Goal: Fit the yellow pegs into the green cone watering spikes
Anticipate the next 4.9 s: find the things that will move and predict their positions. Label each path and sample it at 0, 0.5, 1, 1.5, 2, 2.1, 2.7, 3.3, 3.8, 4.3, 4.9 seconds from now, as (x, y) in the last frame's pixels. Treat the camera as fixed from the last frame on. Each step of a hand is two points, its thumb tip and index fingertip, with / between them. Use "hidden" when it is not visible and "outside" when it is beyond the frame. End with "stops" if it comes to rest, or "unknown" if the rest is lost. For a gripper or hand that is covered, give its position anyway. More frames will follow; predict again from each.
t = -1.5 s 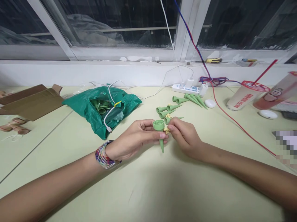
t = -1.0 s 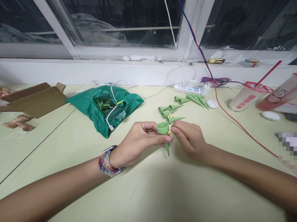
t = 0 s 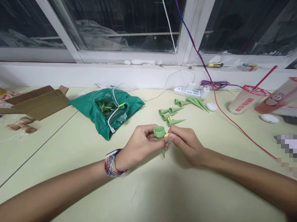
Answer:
green cone watering spike: (161, 137) (163, 137) (163, 133) (164, 120) (178, 115) stops
yellow T-shaped peg: (167, 135) (167, 131) (168, 127) (163, 113) hidden hidden hidden hidden hidden hidden hidden
yellow T-shaped peg: hidden hidden hidden hidden hidden hidden hidden (143, 130) (144, 128) (142, 118) (152, 118)
left hand: (172, 142)/(167, 144) (172, 135)/(172, 136) (171, 131)/(172, 130) (169, 133)/(165, 121) (166, 137)/(166, 130) (166, 137)/(166, 131) (166, 136)/(166, 135) (139, 127)/(140, 128) (144, 129)/(146, 128) (143, 119)/(140, 123) (153, 119)/(148, 124)
right hand: (170, 135)/(173, 146) (170, 130)/(175, 140) (168, 130)/(172, 135) (174, 125)/(173, 122) (184, 115)/(183, 114) (184, 115)/(183, 114) (184, 114)/(182, 113) (176, 137)/(172, 138) (177, 134)/(174, 136) (193, 109)/(190, 104) (183, 104)/(181, 103)

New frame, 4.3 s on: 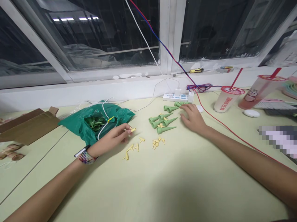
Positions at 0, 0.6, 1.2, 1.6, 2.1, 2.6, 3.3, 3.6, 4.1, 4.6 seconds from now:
green cone watering spike: hidden (177, 106) (158, 102) (148, 108) (148, 115) (147, 115) (150, 116) (147, 117) (139, 133) (139, 135)
yellow T-shaped peg: (132, 130) (140, 130) (150, 110) (152, 106) (155, 106) (151, 110) (151, 114) (150, 111) (143, 130) (144, 132)
left hand: (133, 131)/(131, 135) (141, 130)/(139, 135) (150, 112)/(152, 116) (151, 110)/(153, 114) (151, 113)/(148, 113) (151, 114)/(152, 101) (153, 120)/(154, 102) (152, 113)/(155, 103) (139, 106)/(154, 109) (142, 110)/(155, 114)
right hand: (182, 114)/(178, 109) (174, 110)/(171, 109) (157, 105)/(160, 104) (153, 114)/(154, 106) (156, 104)/(161, 104) (156, 111)/(154, 112) (150, 110)/(156, 115) (150, 112)/(154, 112) (144, 132)/(143, 134) (142, 134)/(146, 138)

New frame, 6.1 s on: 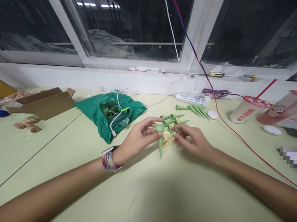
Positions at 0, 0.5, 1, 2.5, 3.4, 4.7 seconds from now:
green cone watering spike: (160, 138) (159, 165) (165, 170) (167, 166) (167, 165) (170, 169)
yellow T-shaped peg: (166, 134) (165, 158) (172, 164) (173, 158) (174, 160) (176, 162)
small yellow pin: hidden (174, 141) (179, 147) (177, 157) (179, 159) (180, 161)
left hand: (166, 133)/(165, 122) (163, 155)/(162, 150) (171, 162)/(169, 154) (171, 157)/(169, 149) (173, 159)/(170, 149) (175, 165)/(172, 153)
right hand: (175, 135)/(172, 133) (179, 142)/(173, 142) (180, 148)/(178, 148) (177, 156)/(177, 161) (179, 157)/(177, 161) (179, 163)/(185, 171)

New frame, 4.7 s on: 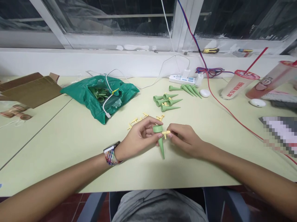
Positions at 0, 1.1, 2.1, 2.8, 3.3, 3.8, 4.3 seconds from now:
green cone watering spike: (160, 139) (157, 138) (157, 140) (158, 145) (155, 147) (159, 141) (156, 145)
yellow T-shaped peg: (166, 133) (163, 138) (164, 139) (165, 140) (163, 142) (167, 142) (164, 142)
left hand: (163, 134)/(162, 126) (168, 142)/(162, 131) (166, 144)/(163, 135) (168, 143)/(166, 137) (168, 148)/(163, 151) (163, 149)/(159, 149) (168, 148)/(164, 150)
right hand: (168, 134)/(174, 140) (167, 135)/(173, 148) (166, 135)/(177, 147) (169, 143)/(171, 147) (165, 145)/(168, 151) (164, 140)/(177, 148) (167, 145)/(170, 149)

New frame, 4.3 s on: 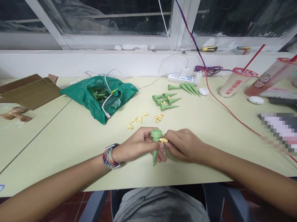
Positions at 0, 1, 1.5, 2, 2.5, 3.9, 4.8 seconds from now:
green cone watering spike: (155, 144) (157, 139) (158, 141) (160, 132) (154, 126) (173, 96) (175, 96)
yellow T-shaped peg: (163, 141) (166, 137) (166, 138) (168, 130) (155, 119) hidden hidden
left hand: (167, 146)/(164, 148) (164, 137)/(165, 143) (165, 135)/(167, 146) (165, 135)/(166, 140) (159, 129)/(153, 120) (152, 131)/(157, 131) (152, 131)/(157, 132)
right hand: (167, 143)/(169, 147) (166, 138)/(169, 147) (169, 141)/(171, 145) (167, 133)/(171, 138) (167, 133)/(164, 132) (182, 96)/(177, 95) (190, 94)/(188, 94)

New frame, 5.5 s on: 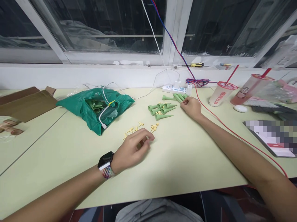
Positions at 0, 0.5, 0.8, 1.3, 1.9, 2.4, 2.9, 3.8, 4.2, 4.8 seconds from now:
green cone watering spike: (185, 102) (158, 119) (145, 131) (128, 118) (131, 123) (127, 126) (128, 125) (139, 122) (145, 126) (147, 127)
yellow T-shaped peg: hidden hidden hidden hidden (138, 137) (136, 139) (143, 133) (156, 123) (151, 123) (152, 121)
left hand: (149, 141)/(153, 142) (142, 125)/(142, 119) (148, 127)/(145, 122) (125, 107)/(131, 106) (131, 115)/(138, 110) (130, 118)/(133, 117) (130, 114)/(135, 113) (142, 112)/(146, 111) (148, 117)/(151, 114) (147, 117)/(149, 116)
right hand: (183, 104)/(183, 104) (165, 125)/(166, 126) (156, 136)/(157, 137) (151, 134)/(146, 134) (146, 142)/(139, 142) (142, 143)/(137, 140) (145, 142)/(144, 143) (156, 125)/(157, 123) (153, 124)/(156, 123) (154, 121)/(158, 125)

